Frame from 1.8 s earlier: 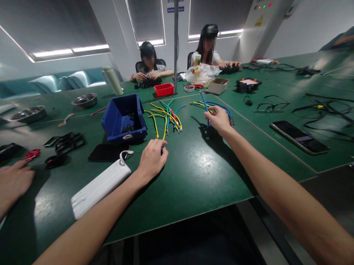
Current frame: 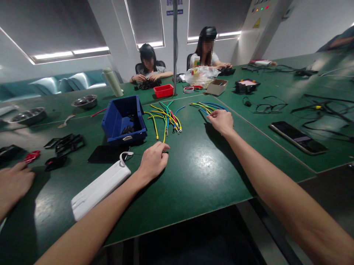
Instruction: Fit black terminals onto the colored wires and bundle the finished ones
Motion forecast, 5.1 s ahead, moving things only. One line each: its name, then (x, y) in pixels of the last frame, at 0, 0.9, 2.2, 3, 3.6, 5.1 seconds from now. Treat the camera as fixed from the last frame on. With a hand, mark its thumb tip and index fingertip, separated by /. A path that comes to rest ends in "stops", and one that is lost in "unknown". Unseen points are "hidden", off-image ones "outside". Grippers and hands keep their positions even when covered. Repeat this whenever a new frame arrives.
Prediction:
blue wire with black terminal: (208, 116) (208, 117) (207, 117) (206, 116) (214, 121) (214, 121)
yellow-green wire: (165, 129) (165, 128) (165, 129) (166, 129) (167, 130) (184, 139)
left hand: (163, 153)/(170, 151) (164, 153)/(170, 151) (164, 152)/(170, 150) (163, 152)/(171, 149) (166, 152)/(174, 150) (188, 175)/(189, 176)
right hand: (209, 117)/(211, 116) (211, 119)/(212, 118) (211, 116)/(212, 117) (204, 119)/(206, 119) (201, 118)/(203, 115) (176, 132)/(174, 132)

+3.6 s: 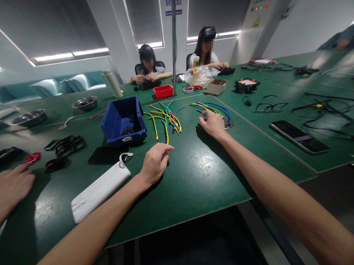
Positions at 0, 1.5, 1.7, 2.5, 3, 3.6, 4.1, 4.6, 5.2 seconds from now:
yellow-green wire: (166, 130) (183, 139) (187, 129) (198, 122) (197, 122) (196, 123) (196, 122) (197, 122) (197, 109)
left hand: (166, 153)/(174, 151) (188, 176)/(189, 177) (181, 167)/(186, 166) (144, 135)/(136, 126) (143, 138)/(135, 134) (144, 137)/(134, 137) (143, 137)/(134, 135) (139, 134)/(137, 131) (149, 139)/(150, 138)
right hand: (201, 118)/(202, 115) (176, 132)/(173, 133) (182, 125)/(181, 127) (195, 118)/(195, 119) (194, 117)/(194, 118) (192, 119)/(192, 121) (191, 119)/(192, 121) (193, 114)/(193, 118) (192, 116)/(192, 116)

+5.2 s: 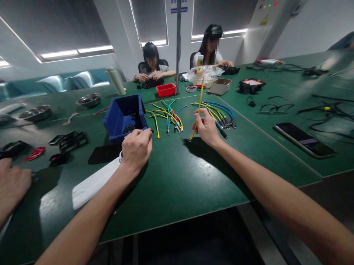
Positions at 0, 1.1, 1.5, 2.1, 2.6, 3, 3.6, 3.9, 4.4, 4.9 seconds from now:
yellow-green wire: (199, 109) (199, 114) (216, 114) (216, 119) (204, 112) (201, 114) (198, 116) (197, 116) (198, 116) (200, 116)
black terminal sleeve: (151, 131) (160, 141) (161, 142) (164, 145) (165, 149) stops
left hand: (150, 138)/(152, 136) (159, 145)/(161, 142) (161, 146)/(162, 142) (166, 148)/(165, 142) (167, 151)/(168, 148) (171, 152)/(171, 149) (171, 153)/(171, 149) (171, 153)/(173, 149) (172, 154)/(174, 149) (170, 151)/(170, 148)
right hand: (195, 116)/(194, 116) (193, 119)/(195, 134) (197, 116)/(188, 132) (184, 128)/(185, 127) (180, 131)/(185, 129) (178, 138)/(181, 135) (174, 141)/(177, 138) (173, 142)/(176, 140) (174, 140)/(175, 139) (174, 137)/(176, 136)

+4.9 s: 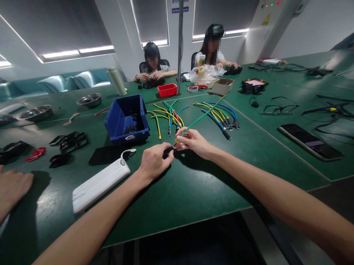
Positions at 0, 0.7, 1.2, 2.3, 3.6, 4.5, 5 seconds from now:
yellow-green wire: (204, 116) (204, 119) (200, 127) (206, 126) (207, 127) (206, 129) (204, 129)
right hand: (177, 138)/(178, 136) (176, 139)/(177, 138) (175, 141)/(174, 140) (176, 143)/(174, 141) (175, 143)/(174, 140) (174, 145)/(173, 141) (174, 144)/(173, 143)

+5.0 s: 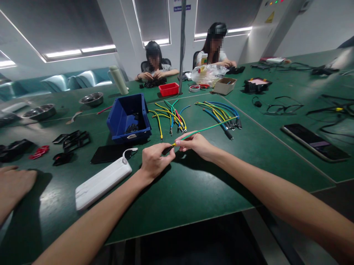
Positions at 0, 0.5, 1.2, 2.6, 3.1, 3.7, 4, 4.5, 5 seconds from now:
yellow-green wire: (206, 129) (207, 126) (209, 129) (209, 129) (209, 130) (214, 132) (221, 142) (217, 133) (215, 128)

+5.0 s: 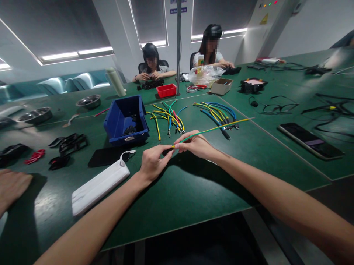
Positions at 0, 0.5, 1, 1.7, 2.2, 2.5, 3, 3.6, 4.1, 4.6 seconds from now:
yellow-green wire: (212, 129) (204, 127) (209, 129) (207, 130) (207, 131) (207, 132) (205, 132) (205, 131) (205, 132) (207, 130)
black terminal sleeve: (168, 151) (167, 152) (168, 151) (168, 151) (167, 151) (168, 152) (169, 151) (169, 152) (170, 150) (172, 145)
right hand: (174, 147)/(174, 146) (174, 148)/(174, 148) (174, 148)/(173, 148) (173, 146)/(177, 145) (174, 147)/(179, 145) (173, 149)/(177, 148) (173, 148)/(177, 147) (174, 150)/(177, 148) (174, 149)/(179, 147) (176, 142)/(182, 141)

